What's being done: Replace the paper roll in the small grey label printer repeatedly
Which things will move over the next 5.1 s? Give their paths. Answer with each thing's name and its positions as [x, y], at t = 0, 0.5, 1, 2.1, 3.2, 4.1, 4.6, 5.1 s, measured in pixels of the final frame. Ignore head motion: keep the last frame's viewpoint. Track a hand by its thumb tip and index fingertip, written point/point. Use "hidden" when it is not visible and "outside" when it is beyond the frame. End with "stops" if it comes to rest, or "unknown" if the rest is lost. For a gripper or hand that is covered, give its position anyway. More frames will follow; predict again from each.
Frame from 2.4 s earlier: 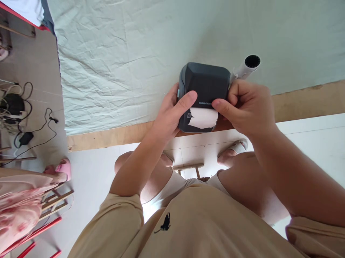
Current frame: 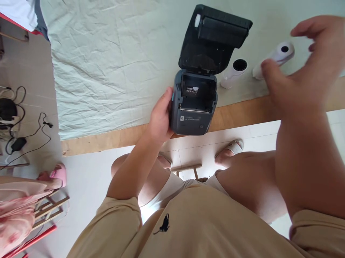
thin paper roll with wide black core: [233, 73] [230, 80] [209, 89] hidden hidden hidden hidden hidden
left hand: [162, 85]/[189, 91] [166, 85]/[188, 90] [186, 86]/[191, 90] [201, 109]/[188, 90] [188, 87]/[191, 90] [189, 90]/[191, 92] [190, 87]/[192, 89] [178, 79]/[191, 89]
right hand: [262, 71]/[281, 34] [223, 89]/[222, 63] [205, 94]/[207, 84] [231, 88]/[228, 59] [204, 101]/[202, 75] [201, 104]/[201, 76] stops

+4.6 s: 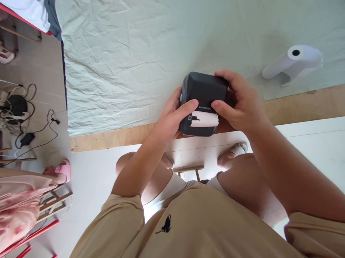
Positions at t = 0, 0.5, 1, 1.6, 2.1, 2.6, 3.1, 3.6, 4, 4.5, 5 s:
thin paper roll with wide black core: hidden hidden hidden [204, 98] [204, 96] [210, 103] [267, 67] [244, 78] [243, 79] [239, 82] [239, 82]
left hand: [199, 89]/[199, 90] [187, 80]/[199, 90] [179, 83]/[195, 88] [177, 81]/[192, 88] [181, 84]/[195, 88] [182, 85]/[197, 89] stops
right hand: [208, 106]/[209, 77] [208, 105]/[209, 77] [209, 104]/[209, 78] [227, 81]/[238, 63] [213, 93]/[209, 92] [214, 104]/[211, 88] [236, 73]/[255, 68] [230, 91]/[245, 59] [229, 90]/[232, 70] [239, 87]/[227, 77] [236, 95]/[227, 76]

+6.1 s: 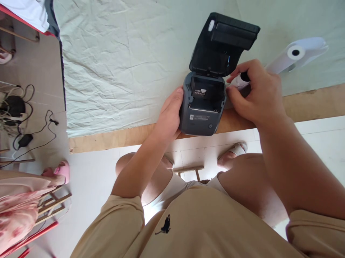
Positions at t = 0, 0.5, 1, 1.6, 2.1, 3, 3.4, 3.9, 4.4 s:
white paper roll with narrow core: [284, 61] [284, 61] [284, 61] [284, 61] [282, 63] [229, 82] [205, 97] [206, 105] hidden
left hand: [181, 86]/[195, 91] [179, 86]/[195, 91] [181, 85]/[195, 91] [178, 86]/[195, 91] [179, 86]/[194, 92] [196, 86]/[202, 89] [194, 88]/[200, 90] [207, 118]/[192, 79] [199, 104]/[195, 85]
right hand: [227, 91]/[230, 79] [230, 85]/[231, 78] [229, 89]/[231, 74] [267, 66]/[290, 32] [267, 78]/[274, 50] [222, 92]/[231, 66] [218, 99]/[218, 105] [241, 85]/[256, 39] [214, 104]/[235, 115]

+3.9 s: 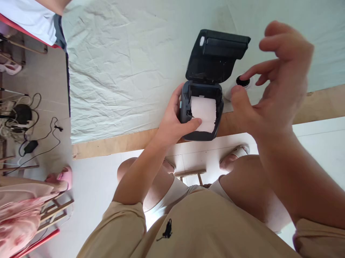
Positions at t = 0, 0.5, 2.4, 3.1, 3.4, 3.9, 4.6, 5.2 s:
white paper roll with narrow core: [203, 111] hidden [203, 108] [283, 67] [275, 69] stops
thin paper roll with wide black core: [239, 85] [239, 85] [239, 85] [239, 85] [239, 85] [242, 83] [205, 104] [201, 108]
left hand: [205, 123]/[190, 85] [197, 110]/[193, 91] [167, 86]/[195, 98] [169, 86]/[193, 97] [167, 85]/[193, 97] [168, 87]/[194, 97] [187, 94]/[196, 99] [199, 111]/[190, 93]
right hand: [236, 91]/[247, 49] [211, 109]/[233, 120] [206, 110]/[200, 96] [260, 76]/[272, 61] [254, 86]/[261, 57] [230, 94]/[248, 65] [213, 103]/[212, 107] [201, 119]/[211, 99]

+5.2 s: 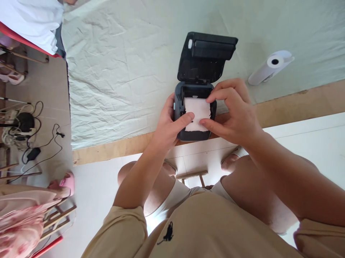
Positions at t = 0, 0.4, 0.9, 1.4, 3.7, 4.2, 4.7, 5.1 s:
small grey label printer: [196, 108] [196, 108] [195, 108] [197, 109] [200, 114] [198, 116] [198, 111] [197, 113]
left hand: [194, 114]/[186, 96] [187, 107]/[187, 97] [183, 100]/[188, 95] [199, 120]/[189, 97] [192, 103]/[195, 108] [190, 100]/[199, 108] [193, 103]/[192, 103] [180, 96]/[189, 102]
right hand: [198, 121]/[206, 102] [201, 120]/[204, 104] [211, 111]/[209, 111] [219, 103]/[232, 56] [206, 99]/[203, 89] unknown

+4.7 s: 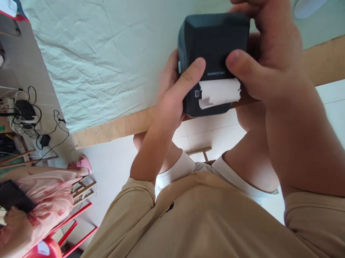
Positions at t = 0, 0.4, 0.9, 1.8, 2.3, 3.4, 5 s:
small grey label printer: [212, 64] [211, 66] [209, 67] [206, 64] stops
white paper roll with narrow core: [308, 7] [308, 7] [308, 7] [308, 7] [308, 7] [308, 7] [241, 28]
thin paper roll with wide black core: hidden hidden hidden [209, 59] outside [258, 24] [258, 24]
left hand: [207, 45]/[204, 51] [187, 32]/[200, 48] [173, 35]/[195, 55] [174, 47]/[192, 49] [165, 52]/[188, 49] [150, 45]/[194, 48] [188, 49]/[195, 45]
right hand: [224, 62]/[218, 6] [223, 71]/[216, 20] unknown

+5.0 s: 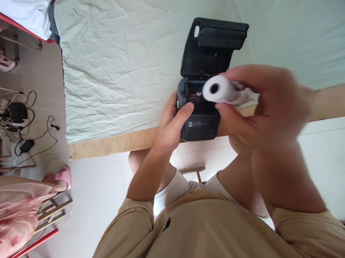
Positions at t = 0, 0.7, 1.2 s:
white paper roll with narrow core: [224, 90] [204, 112] [204, 112]
left hand: [189, 97]/[194, 92] [203, 112]/[193, 94] [205, 120]/[191, 94]
right hand: [218, 104]/[217, 84] [226, 118]/[224, 112] [244, 93]/[263, 35]

